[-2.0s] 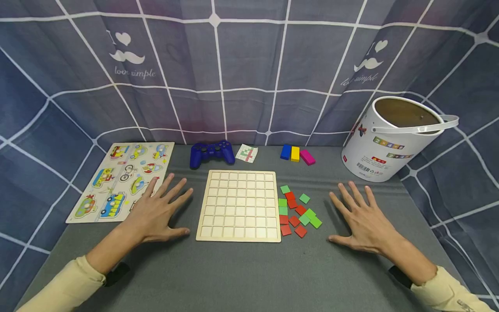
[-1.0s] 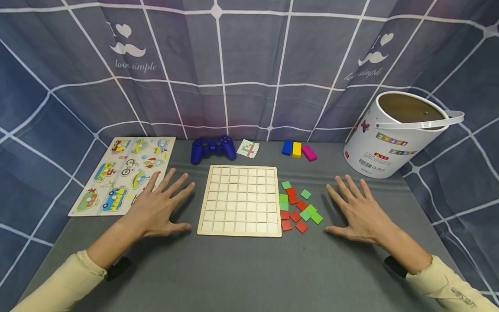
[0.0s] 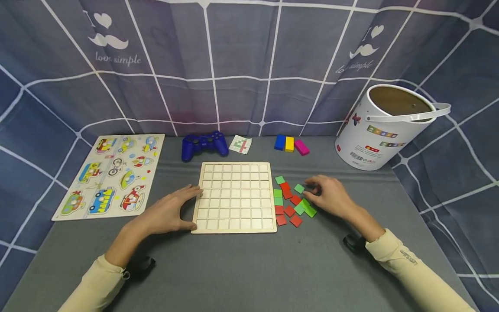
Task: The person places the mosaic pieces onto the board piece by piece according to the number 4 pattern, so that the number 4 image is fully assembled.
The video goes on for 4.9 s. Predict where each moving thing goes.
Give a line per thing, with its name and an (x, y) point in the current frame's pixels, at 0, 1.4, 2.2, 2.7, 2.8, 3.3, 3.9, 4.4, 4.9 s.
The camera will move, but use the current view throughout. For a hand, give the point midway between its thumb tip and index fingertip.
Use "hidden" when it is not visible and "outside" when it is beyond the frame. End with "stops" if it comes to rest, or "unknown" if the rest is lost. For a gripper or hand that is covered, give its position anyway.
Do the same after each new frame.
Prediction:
green square mosaic tile: (299, 188) (284, 176) (257, 167) (250, 166) stops
right hand: (303, 190) (283, 178) (254, 168) (246, 167) (245, 168) (245, 169) (286, 176) (276, 180) (275, 177)

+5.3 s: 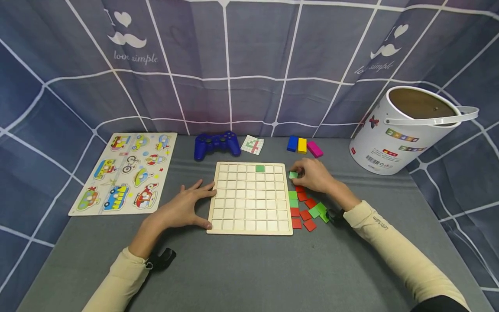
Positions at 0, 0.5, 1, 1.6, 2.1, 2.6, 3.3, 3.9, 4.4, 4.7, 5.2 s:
green square mosaic tile: (293, 175) (283, 172) (261, 174) (251, 177) stops
lime green square mosaic tile: (292, 195) (292, 195) (292, 195) (292, 195) (292, 195) (292, 195) (294, 190) (294, 188) (288, 185) (273, 185) (252, 185)
right hand: (290, 177) (280, 174) (257, 176) (246, 179) (252, 176) (280, 186) (290, 189) (292, 190) (285, 187) (270, 188) (248, 188)

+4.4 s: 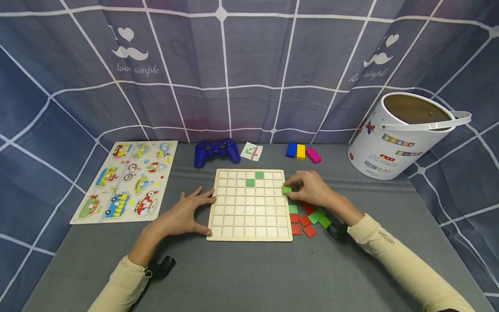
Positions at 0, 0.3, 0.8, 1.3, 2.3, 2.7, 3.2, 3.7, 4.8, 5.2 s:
lime green square mosaic tile: (287, 190) (272, 191) (251, 190) (243, 190) stops
lime green square mosaic tile: (320, 213) (320, 213) (320, 213) (320, 213) (320, 213) (320, 213) (320, 213) (321, 205) (315, 199) (293, 199)
right hand: (283, 192) (269, 194) (247, 193) (239, 194) (263, 192) (287, 199) (314, 208) (321, 203) (315, 202) (291, 203)

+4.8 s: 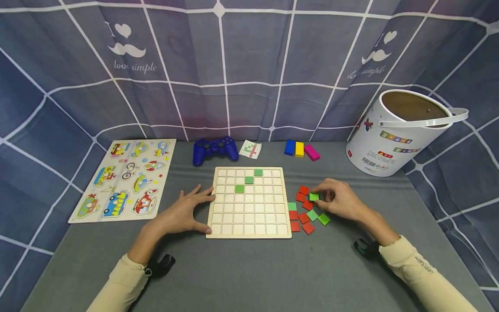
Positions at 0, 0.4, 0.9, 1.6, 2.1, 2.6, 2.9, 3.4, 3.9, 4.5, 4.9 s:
lime green square mosaic tile: (313, 197) (292, 197) (271, 196) (244, 197) (231, 198) stops
right hand: (314, 200) (290, 201) (268, 199) (241, 198) (227, 201) (226, 200) (238, 194) (276, 196) (289, 204) (291, 205) (287, 201)

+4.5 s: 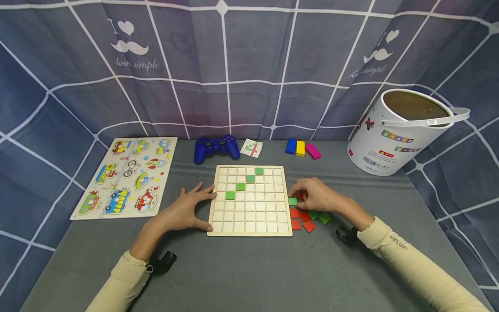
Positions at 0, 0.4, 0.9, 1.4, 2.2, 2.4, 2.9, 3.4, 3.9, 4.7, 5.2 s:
green square mosaic tile: (292, 201) (290, 196) (267, 197) (248, 202) (230, 205) stops
lime green square mosaic tile: (324, 218) (324, 218) (324, 218) (324, 218) (324, 218) (324, 218) (324, 218) (324, 218) (324, 215) (323, 212) (298, 205)
right hand: (292, 203) (289, 199) (265, 200) (246, 204) (227, 209) (226, 210) (243, 206) (284, 203) (318, 216) (323, 217) (297, 209)

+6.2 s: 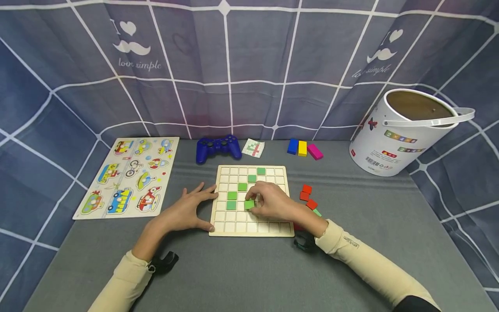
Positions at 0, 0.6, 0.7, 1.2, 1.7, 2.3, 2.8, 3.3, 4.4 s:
green square mosaic tile: (317, 212) (317, 212) (317, 212) hidden hidden (317, 214) (318, 211) (292, 203) (253, 205)
right hand: (248, 207) (238, 209) (238, 209) (253, 202) (293, 209) (315, 217) (316, 214) (289, 206) (250, 208)

